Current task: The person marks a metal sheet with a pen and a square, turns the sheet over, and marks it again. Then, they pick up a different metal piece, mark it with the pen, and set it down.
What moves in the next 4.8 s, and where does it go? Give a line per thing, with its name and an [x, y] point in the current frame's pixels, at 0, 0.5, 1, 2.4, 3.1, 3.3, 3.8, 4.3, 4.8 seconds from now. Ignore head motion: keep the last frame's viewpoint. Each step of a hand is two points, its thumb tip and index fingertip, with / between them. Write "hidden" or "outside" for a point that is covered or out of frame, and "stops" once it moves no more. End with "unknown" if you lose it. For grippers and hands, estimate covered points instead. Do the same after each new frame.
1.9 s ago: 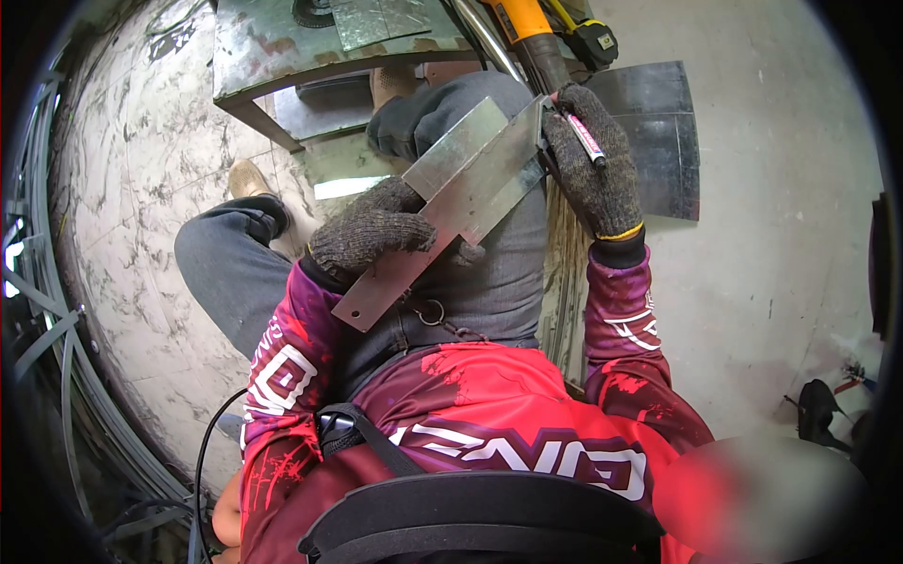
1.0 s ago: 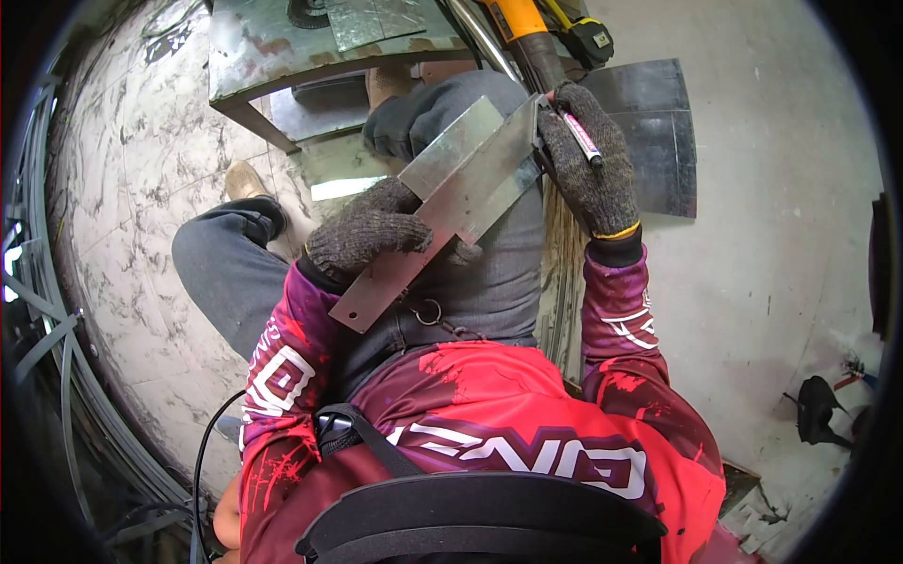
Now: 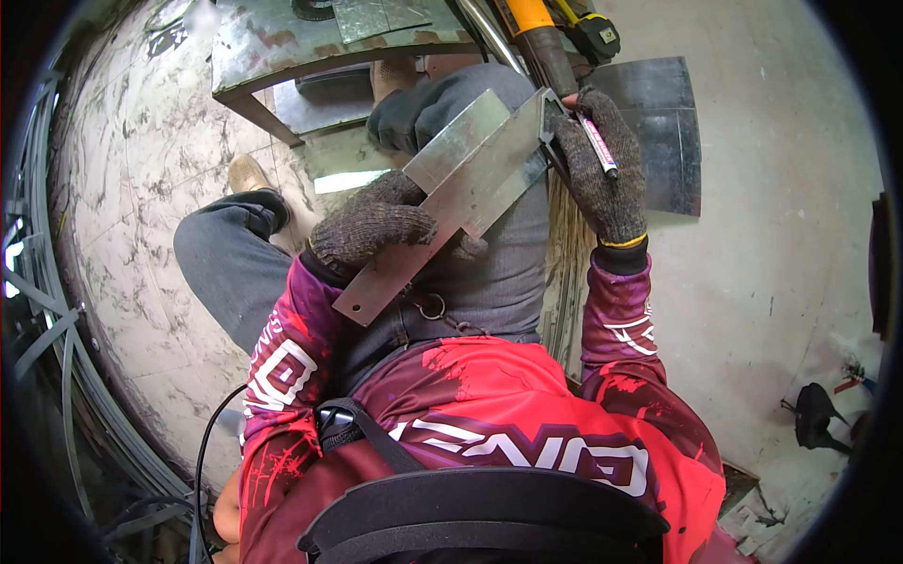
left hand: [421, 231]/[445, 191] [420, 234]/[445, 190] [429, 233]/[459, 178] [440, 230]/[449, 195] [442, 232]/[452, 194] [442, 233]/[451, 194] [443, 243]/[450, 192] [443, 241]/[451, 191] [446, 239]/[454, 203]

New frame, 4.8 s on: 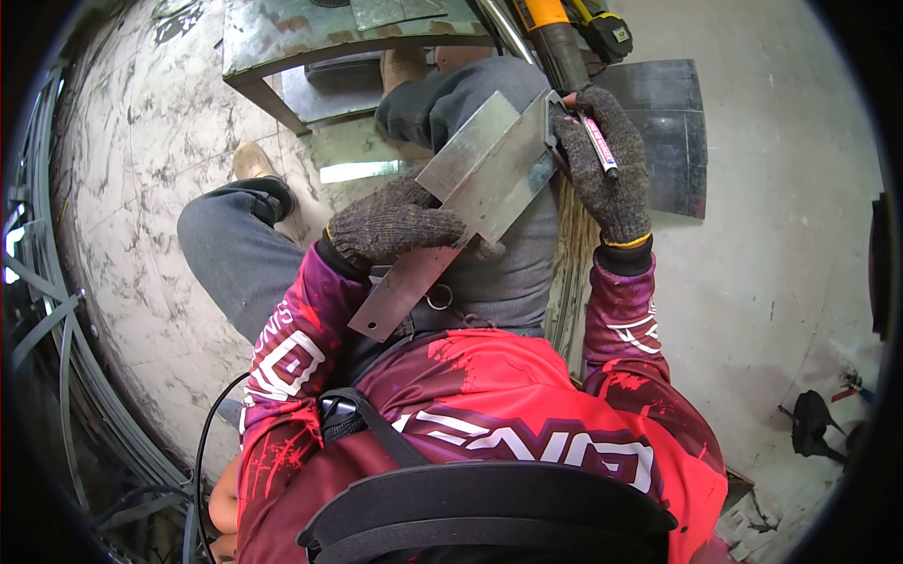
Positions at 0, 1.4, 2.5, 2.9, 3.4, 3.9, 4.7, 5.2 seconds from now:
small galvanized metal sheet: [485, 159] [485, 160] [487, 162] [475, 175] [472, 188] [469, 177] [489, 164] [478, 171]
red and white marker pen: [600, 144] [600, 144] [627, 136] [541, 123] [482, 138] [496, 114] [561, 47] [533, 96]
right hand: [566, 121]/[571, 103] [566, 122]/[571, 102] [586, 115]/[591, 94] [507, 154]/[492, 116] [457, 191]/[455, 160] [471, 165]/[466, 141] [534, 80]/[526, 62] [500, 136]/[493, 112]

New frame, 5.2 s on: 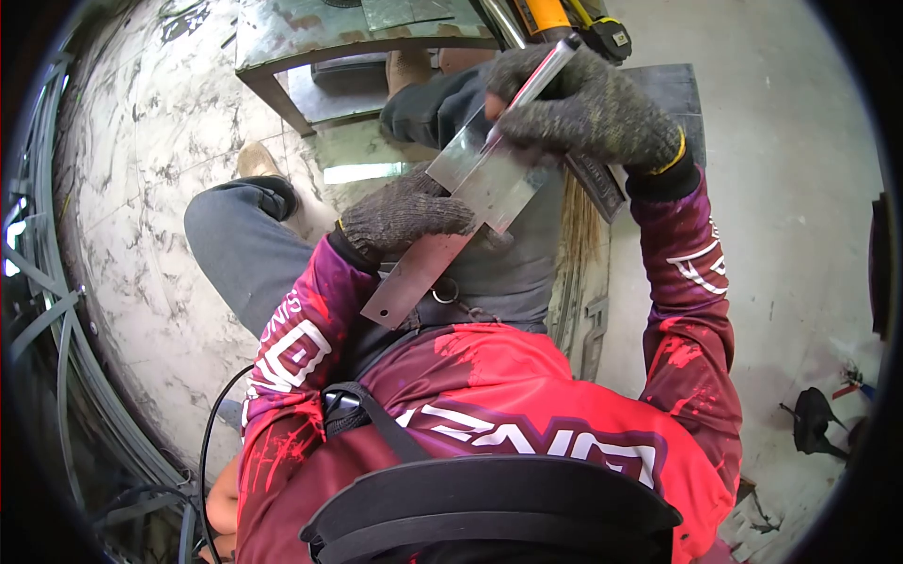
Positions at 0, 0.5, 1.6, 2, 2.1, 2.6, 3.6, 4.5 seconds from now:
small galvanized metal sheet: [484, 159] [475, 123] [447, 191] [434, 223] [434, 223] hidden hidden hidden
steel try square with black handle: [471, 203] [451, 203] [518, 187] [471, 159] [469, 171] [482, 220] hidden hidden
red and white marker pen: [536, 85] [569, 94] [432, 8] [371, 12] [360, 24] [333, 50] [337, 38] [404, 3]
left hand: [464, 216]/[470, 197] [444, 194]/[457, 174] [436, 200]/[440, 188] [412, 174]/[398, 163] [444, 112]/[433, 94] [573, 138]/[551, 101] [554, 90]/[531, 82] [285, 64]/[295, 3]
right hand: [506, 120]/[498, 100] [551, 75]/[551, 54] [407, 7]/outside [357, 38]/[356, 25] [351, 41]/[347, 28] [324, 71]/[317, 57] [322, 76]/[317, 74] [362, 56]/[358, 32]

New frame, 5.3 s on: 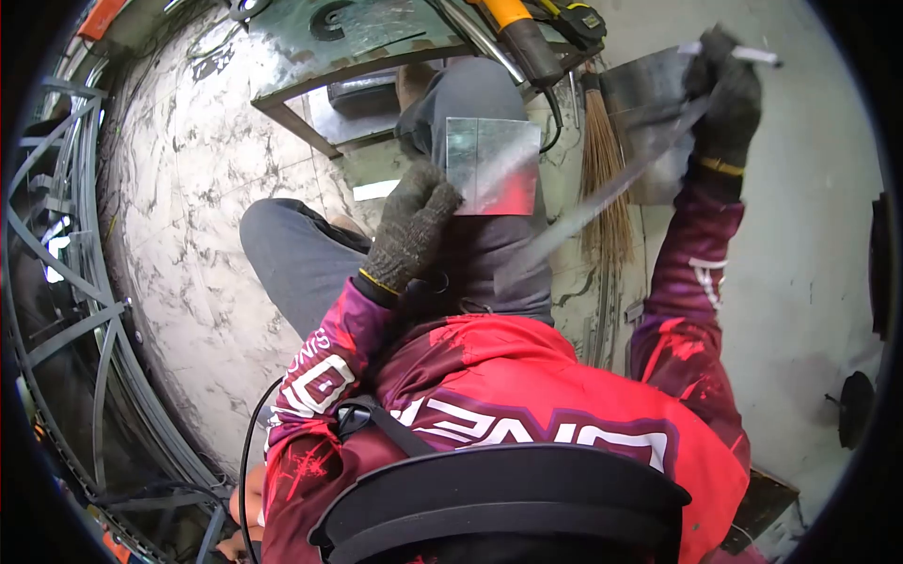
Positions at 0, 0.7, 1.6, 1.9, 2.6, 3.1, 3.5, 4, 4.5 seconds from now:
small galvanized metal sheet: [491, 166] [486, 149] [468, 129] [468, 134] stops
steel try square with black handle: [600, 197] [491, 200] [472, 195] [470, 195] [479, 190] stops
red and white marker pen: [736, 54] [612, 59] [583, 120] [579, 117] [591, 117] stops
left hand: [446, 188]/[443, 193] [453, 172]/[465, 154] [436, 199]/[455, 171] [429, 196]/[446, 169] [453, 175]/[461, 167] [464, 203]/[465, 182] stops
right hand: [710, 51]/[704, 36] [570, 60]/[578, 50] [558, 111]/[562, 95] [558, 109]/[561, 88] [574, 109]/[576, 91] [563, 107]/[568, 88] stops

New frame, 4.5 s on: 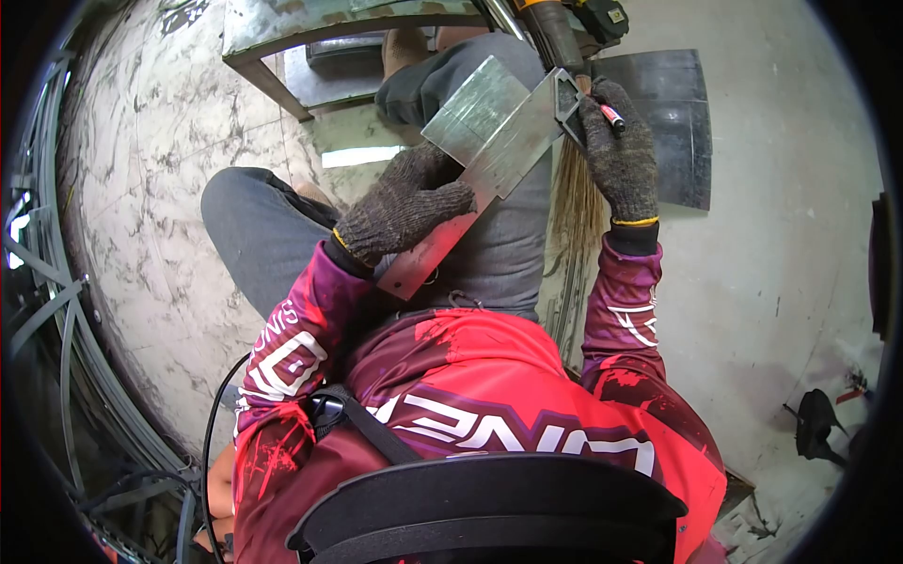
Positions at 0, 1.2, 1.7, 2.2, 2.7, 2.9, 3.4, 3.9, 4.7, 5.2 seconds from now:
left hand: [466, 198]/[471, 163] [468, 194]/[467, 180] stops

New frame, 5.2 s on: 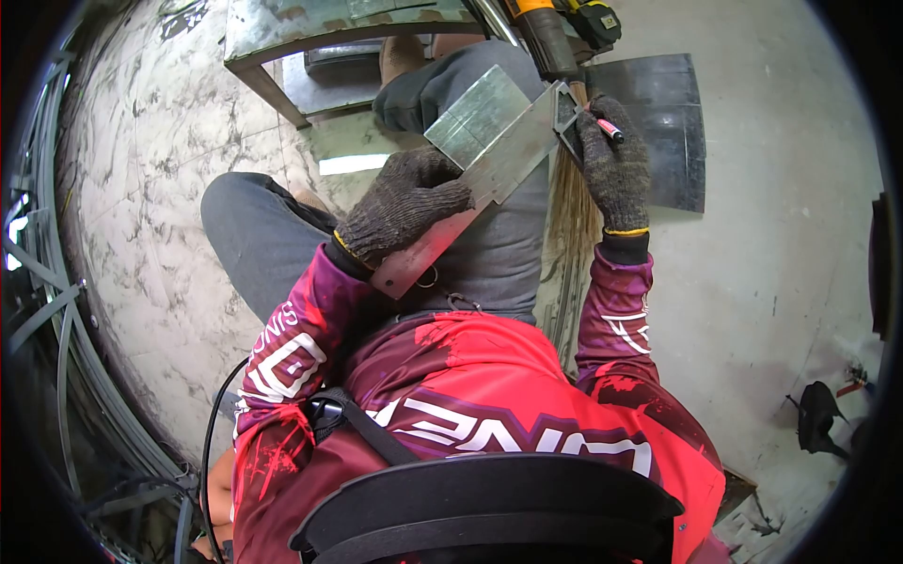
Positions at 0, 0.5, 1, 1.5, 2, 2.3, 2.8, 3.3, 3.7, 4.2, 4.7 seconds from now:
small galvanized metal sheet: [490, 131] [489, 132] [489, 132] [489, 131] [487, 132] [469, 135] [455, 134] [451, 133] [450, 134] [475, 130] [488, 130]
red and white marker pen: [608, 128] [610, 127] [610, 128] [611, 128] [595, 81] [519, 102] [501, 114] [499, 110] [495, 112] [523, 90] [618, 39]
right hand: [584, 120]/[591, 104] [586, 119]/[591, 105] [586, 118]/[592, 104] [585, 119]/[590, 106] [567, 90]/[554, 78] [493, 141]/[486, 118] [479, 158]/[471, 129] [484, 168]/[460, 145] [487, 171]/[459, 146] [498, 122]/[492, 108] [585, 49]/[581, 38]

